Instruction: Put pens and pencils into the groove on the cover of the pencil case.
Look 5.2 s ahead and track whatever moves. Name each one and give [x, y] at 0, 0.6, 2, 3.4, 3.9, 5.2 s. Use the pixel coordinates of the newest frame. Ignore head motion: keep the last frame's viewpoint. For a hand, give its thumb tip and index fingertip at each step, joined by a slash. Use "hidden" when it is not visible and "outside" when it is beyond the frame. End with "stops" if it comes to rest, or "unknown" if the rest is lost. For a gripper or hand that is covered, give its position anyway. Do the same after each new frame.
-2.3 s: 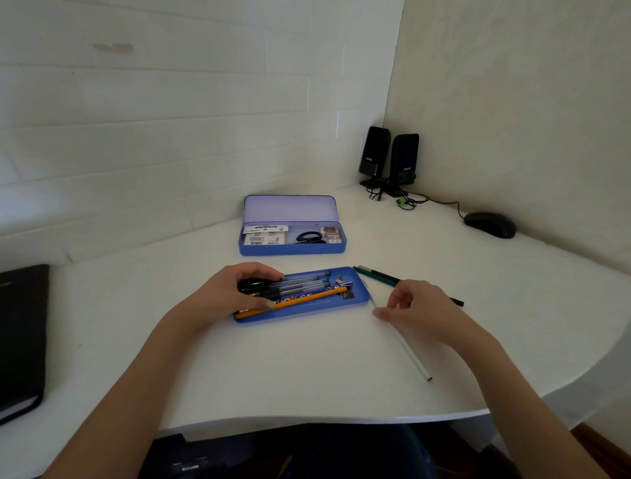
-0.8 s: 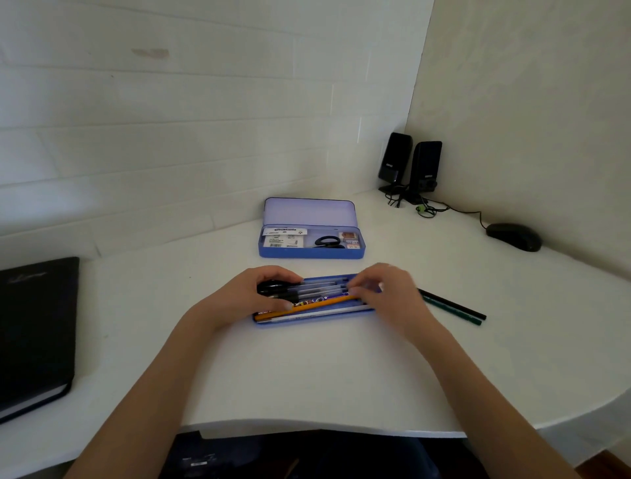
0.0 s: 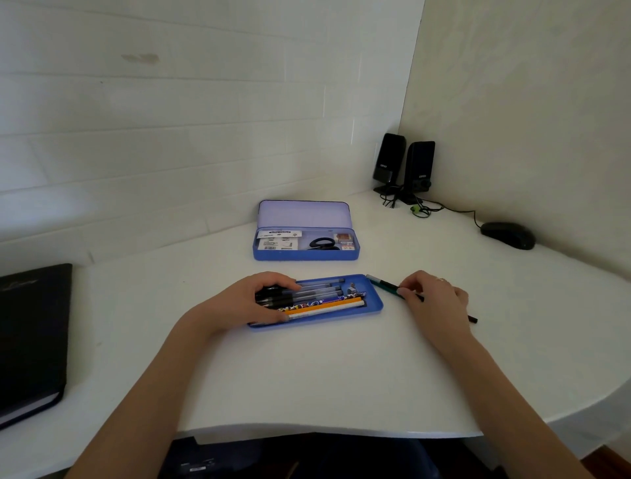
black pencil: [424, 298] [321, 311] [305, 313] stops
green pencil: [399, 293] [399, 293] [349, 312] [306, 316] stops
left hand: [289, 319]/[301, 288] [288, 315]/[299, 287] [290, 316]/[298, 287] [275, 287]/[286, 278] [257, 278]/[264, 275] [252, 284]/[266, 284]
right hand: [404, 285]/[401, 288] [316, 309]/[309, 313] [348, 306]/[332, 307] [365, 295]/[343, 288] [350, 275]/[337, 270] [342, 287]/[331, 282]

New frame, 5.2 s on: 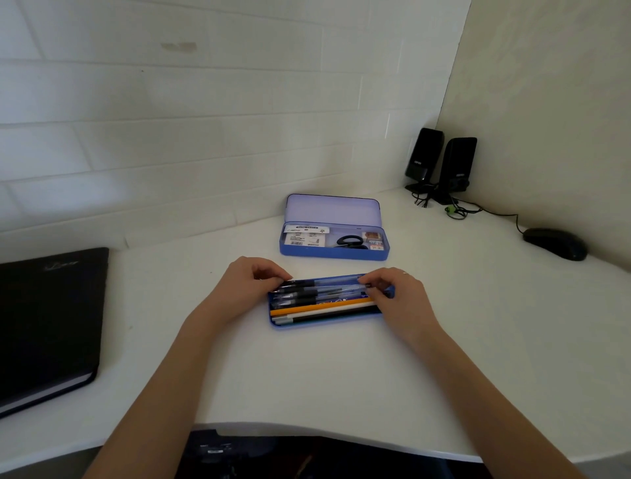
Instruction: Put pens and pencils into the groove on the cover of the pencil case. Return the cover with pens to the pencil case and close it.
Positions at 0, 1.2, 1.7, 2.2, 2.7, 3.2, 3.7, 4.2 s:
blue pencil case with hinged lid: [334, 235] [334, 235] [334, 235] [334, 235] [332, 230] [364, 279] [370, 287] [367, 286]
blue pen tray cover: [330, 301] [330, 301] [330, 301] [327, 299] [353, 271] [356, 267] [366, 287] [365, 287]
clear pen with black grip: [323, 288] [321, 283] [328, 279] [356, 263] stops
left hand: [278, 279]/[292, 280] [277, 278]/[291, 279] [269, 285]/[286, 285] [257, 263]/[269, 259] [292, 254]/[296, 249] [308, 298]/[307, 291] [325, 307]/[315, 254] [322, 303]/[318, 258]
right hand: [370, 288]/[359, 283] [362, 275]/[354, 273] [373, 269]/[363, 273] [341, 318]/[339, 259] [365, 297]/[361, 242] [363, 288]/[364, 237] [368, 309]/[368, 260] [373, 291]/[366, 264]

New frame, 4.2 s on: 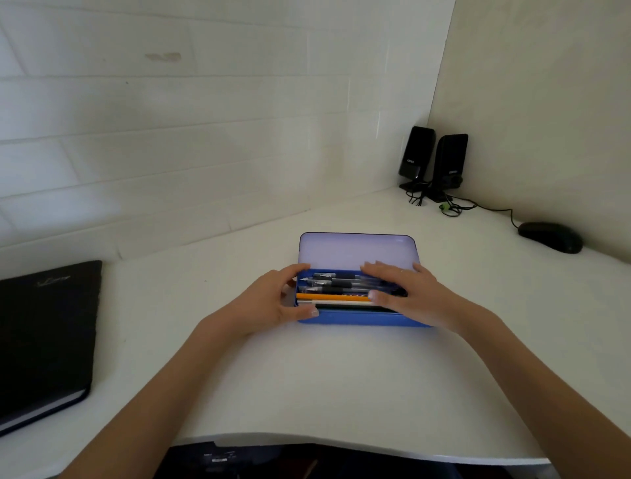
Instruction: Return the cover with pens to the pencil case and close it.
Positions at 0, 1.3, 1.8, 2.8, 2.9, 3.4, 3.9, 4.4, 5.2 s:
clear pen with black grip: [349, 288] [349, 288] [349, 288] [349, 288] [349, 288] [349, 288] [349, 288] [343, 276] [356, 272]
left hand: [317, 308]/[312, 263] [309, 282]/[321, 264] [308, 281]/[319, 269] [307, 276]/[318, 271] [306, 275]/[319, 270] [306, 267]/[316, 266] [312, 275]/[318, 268] [308, 271]/[317, 268] [307, 271]/[316, 268]
right hand: [367, 294]/[360, 267] [382, 284]/[369, 278] [379, 281]/[361, 277] [383, 282]/[368, 276] [385, 282]/[367, 277] [388, 273]/[359, 274] [372, 280]/[357, 274] [376, 291]/[376, 289] [384, 274]/[375, 270]

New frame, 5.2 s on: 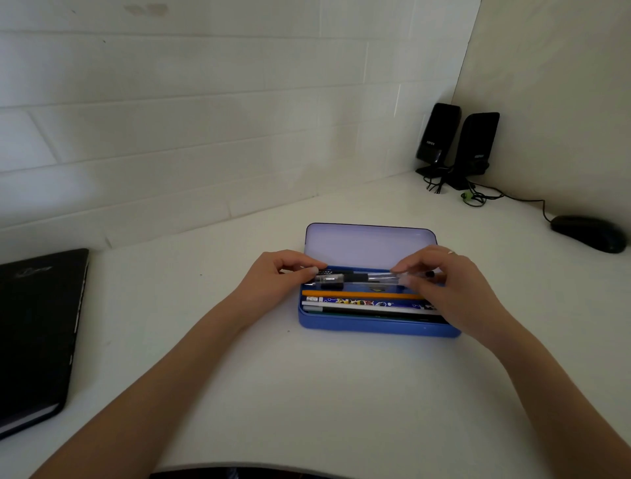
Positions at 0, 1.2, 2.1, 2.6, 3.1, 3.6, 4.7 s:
clear pen with black grip: [373, 278] [362, 283] stops
right hand: [402, 275]/[393, 271] [393, 284]/[383, 282] [393, 282]/[380, 267] [381, 289]/[371, 267] [399, 291]/[390, 285] [398, 291]/[397, 292] [420, 271]/[414, 268]

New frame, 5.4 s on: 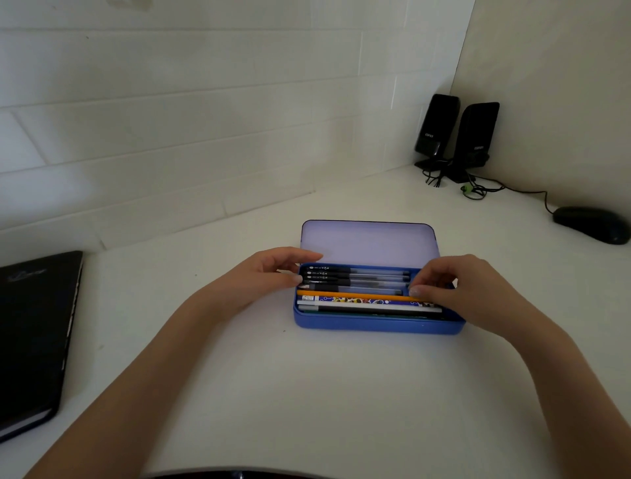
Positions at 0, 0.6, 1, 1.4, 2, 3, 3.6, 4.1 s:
blue pencil case with hinged lid: [375, 286] [375, 286] [375, 286] [375, 286] [376, 286] [372, 303] [293, 289] [154, 251]
left hand: [300, 280]/[320, 261] [305, 284]/[321, 259] [304, 288]/[320, 259] [305, 293]/[320, 260] [295, 305]/[290, 263] [326, 291]/[330, 254] [295, 309]/[280, 260] [155, 269]/[132, 238]
right hand: [408, 290]/[412, 293] [439, 301]/[433, 294] [436, 310]/[438, 292] [438, 255]/[449, 249] [457, 223]/[435, 230] [408, 269]/[397, 258] [298, 305]/[301, 259] [163, 261]/[160, 231]

